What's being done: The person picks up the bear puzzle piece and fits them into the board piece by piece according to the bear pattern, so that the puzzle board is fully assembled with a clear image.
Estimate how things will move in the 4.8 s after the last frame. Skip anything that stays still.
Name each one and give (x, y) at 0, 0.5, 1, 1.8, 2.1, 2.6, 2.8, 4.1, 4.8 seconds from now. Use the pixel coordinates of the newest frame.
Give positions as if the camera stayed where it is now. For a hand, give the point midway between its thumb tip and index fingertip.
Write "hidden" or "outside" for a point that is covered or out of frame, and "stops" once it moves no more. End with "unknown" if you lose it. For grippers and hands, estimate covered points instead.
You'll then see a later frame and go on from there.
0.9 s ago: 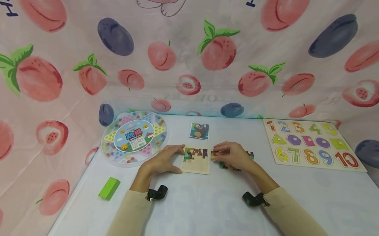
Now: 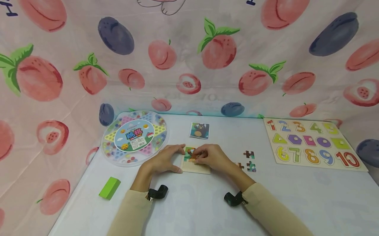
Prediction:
right hand: (194, 157) (195, 159) (195, 159) (196, 159) (196, 158) (197, 157) (200, 152) (247, 153) (246, 154)

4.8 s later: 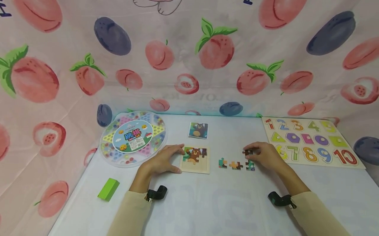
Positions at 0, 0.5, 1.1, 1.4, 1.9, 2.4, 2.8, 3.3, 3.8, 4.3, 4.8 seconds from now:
brown and teal edge puzzle piece: (248, 152) (246, 146) (227, 148) (215, 152) (206, 156) (204, 158) stops
right hand: (245, 153) (243, 147) (224, 149) (214, 153) (205, 158) (203, 160) (203, 160) (204, 160) (204, 161) (205, 160) (215, 149)

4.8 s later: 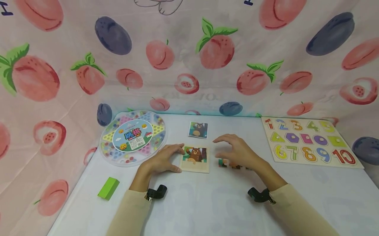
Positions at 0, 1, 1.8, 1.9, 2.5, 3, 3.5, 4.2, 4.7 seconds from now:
teal and tan corner puzzle piece: (222, 163) (222, 162) (222, 163) (222, 162) (219, 156) (208, 161) (194, 163) (186, 164) (186, 164)
right hand: (215, 148) (223, 164) (222, 163) (222, 162) (220, 158) (210, 162) (195, 163) (187, 164) (187, 165)

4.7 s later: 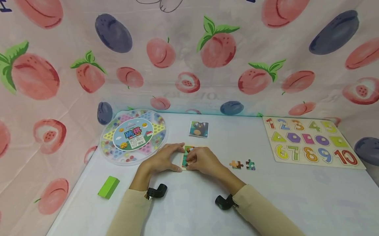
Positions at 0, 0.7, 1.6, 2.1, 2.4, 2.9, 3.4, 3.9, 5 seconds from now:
orange and brown bear belly puzzle piece: (236, 165) (236, 165) (236, 165) (236, 165) (236, 165) (236, 165) (236, 163) (235, 163) (216, 156)
right hand: (187, 165) (187, 164) (207, 154) (233, 152) (237, 159) (237, 163) (237, 163) (236, 163) (217, 156)

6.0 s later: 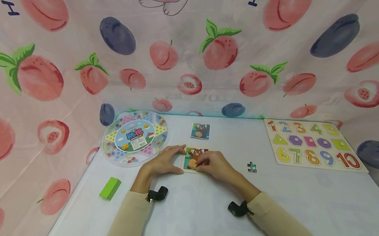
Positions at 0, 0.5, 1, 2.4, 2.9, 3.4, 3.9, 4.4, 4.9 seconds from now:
right hand: (197, 167) (197, 167) (197, 168) (204, 162) (230, 150) (250, 162) (251, 166) stops

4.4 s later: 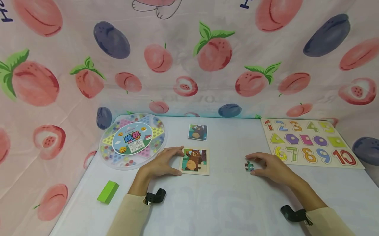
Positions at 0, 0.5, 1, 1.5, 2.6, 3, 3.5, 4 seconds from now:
teal and purple corner puzzle piece: (250, 167) (249, 166) (247, 163) (241, 158) (205, 167) stops
right hand: (248, 165) (248, 165) (247, 163) (241, 158) (205, 167) stops

